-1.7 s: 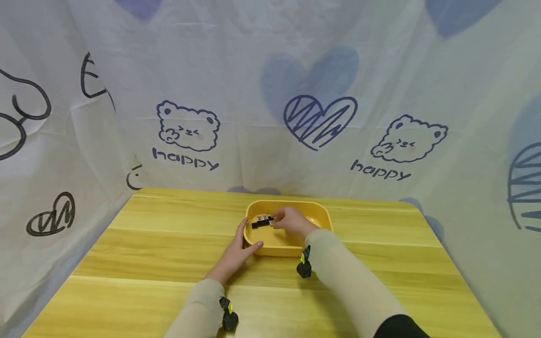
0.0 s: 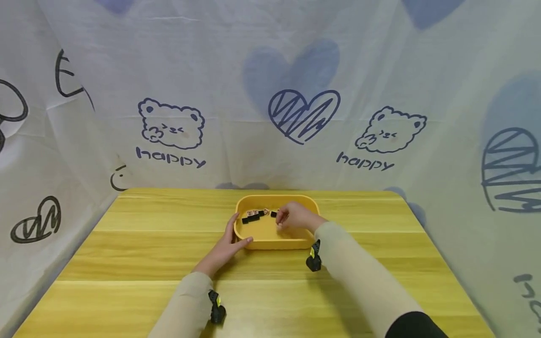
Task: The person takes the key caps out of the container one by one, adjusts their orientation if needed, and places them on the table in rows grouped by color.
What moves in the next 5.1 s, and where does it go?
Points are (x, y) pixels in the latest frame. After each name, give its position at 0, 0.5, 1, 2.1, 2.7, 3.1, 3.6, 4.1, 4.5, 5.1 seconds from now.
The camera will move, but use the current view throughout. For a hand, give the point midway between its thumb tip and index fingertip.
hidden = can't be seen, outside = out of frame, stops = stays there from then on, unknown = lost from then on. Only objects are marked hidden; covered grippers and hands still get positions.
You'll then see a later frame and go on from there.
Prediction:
pink keycap: (280, 225) (285, 228) (289, 239) (274, 265) stops
right hand: (276, 223) (280, 226) (284, 236) (271, 263) (272, 264) (277, 260) (278, 232) (278, 218) (280, 211) (279, 209)

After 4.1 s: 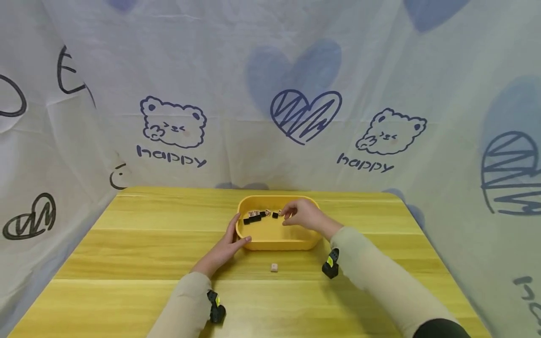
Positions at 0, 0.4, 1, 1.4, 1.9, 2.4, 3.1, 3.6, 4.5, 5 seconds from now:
pink keycap: (281, 212) (281, 212) (281, 213) (280, 214) (279, 218) (282, 222) (289, 222) (292, 229) (293, 257) (289, 268)
right hand: (279, 218) (281, 211) (279, 209) (277, 212) (276, 219) (279, 220) (288, 222) (286, 229) (288, 254) (286, 265)

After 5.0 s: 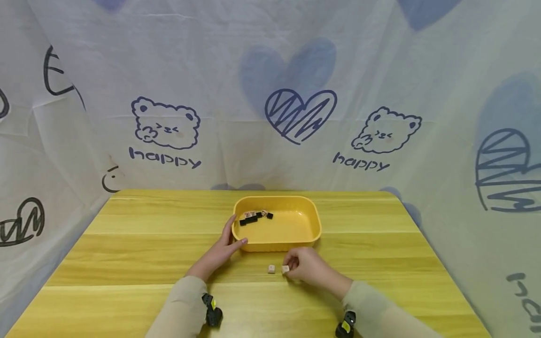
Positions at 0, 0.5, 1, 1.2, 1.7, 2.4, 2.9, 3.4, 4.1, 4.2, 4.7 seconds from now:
right hand: (283, 266) (278, 265) (276, 266) (276, 266) (275, 265) (272, 237) (264, 220) (263, 212) (261, 218) (262, 220) (269, 220)

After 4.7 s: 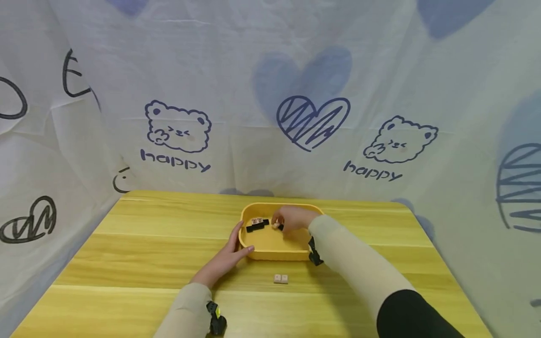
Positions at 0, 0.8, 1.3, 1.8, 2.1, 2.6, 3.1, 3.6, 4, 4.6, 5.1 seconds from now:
pink keycap: (275, 226) (287, 246) (285, 246) (291, 238) (294, 237) (300, 245) (298, 258) (295, 273) (293, 278) stops
right hand: (277, 226) (286, 239) (282, 244) (289, 237) (290, 235) (294, 241) (294, 255) (292, 271) (290, 275) (289, 275) (280, 256)

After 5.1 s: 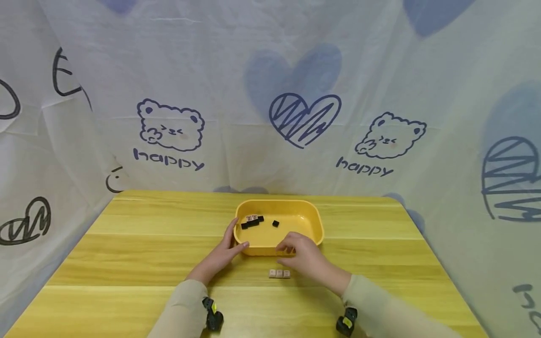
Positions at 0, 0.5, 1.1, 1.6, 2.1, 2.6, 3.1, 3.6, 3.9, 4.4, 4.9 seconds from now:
pink keycap: (254, 218) (254, 218) (254, 218) (255, 219) (256, 219) (264, 225) (275, 235) (289, 237) (298, 236) (302, 242) (295, 262)
black keycap: (260, 219) (260, 219) (260, 219) hidden hidden hidden hidden (286, 240) stops
black keycap: (256, 223) (256, 223) (256, 223) (256, 223) (256, 224) (261, 233) stops
right hand: (274, 252) (261, 229) (258, 216) (255, 217) (255, 218) (261, 224) (273, 235) (285, 236) (293, 233) (295, 241) (289, 258)

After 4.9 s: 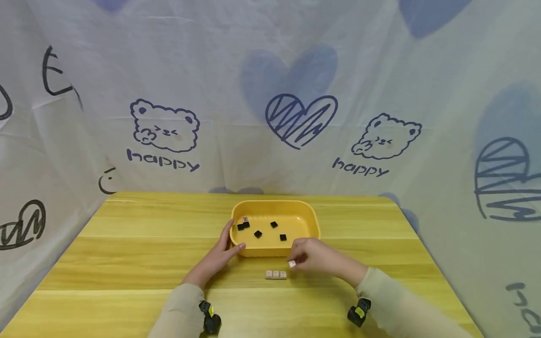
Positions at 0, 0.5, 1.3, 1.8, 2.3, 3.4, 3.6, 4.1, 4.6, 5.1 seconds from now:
pink keycap: (292, 264) (294, 274) stops
pink keycap: (245, 220) (245, 220) (245, 220) (245, 220) (245, 220) (245, 220) (245, 220) (247, 219) (256, 223) (266, 227)
right hand: (286, 260) (290, 271) (288, 270) (287, 271) (282, 261) (249, 223) (246, 223) (246, 226) (253, 229) (263, 228)

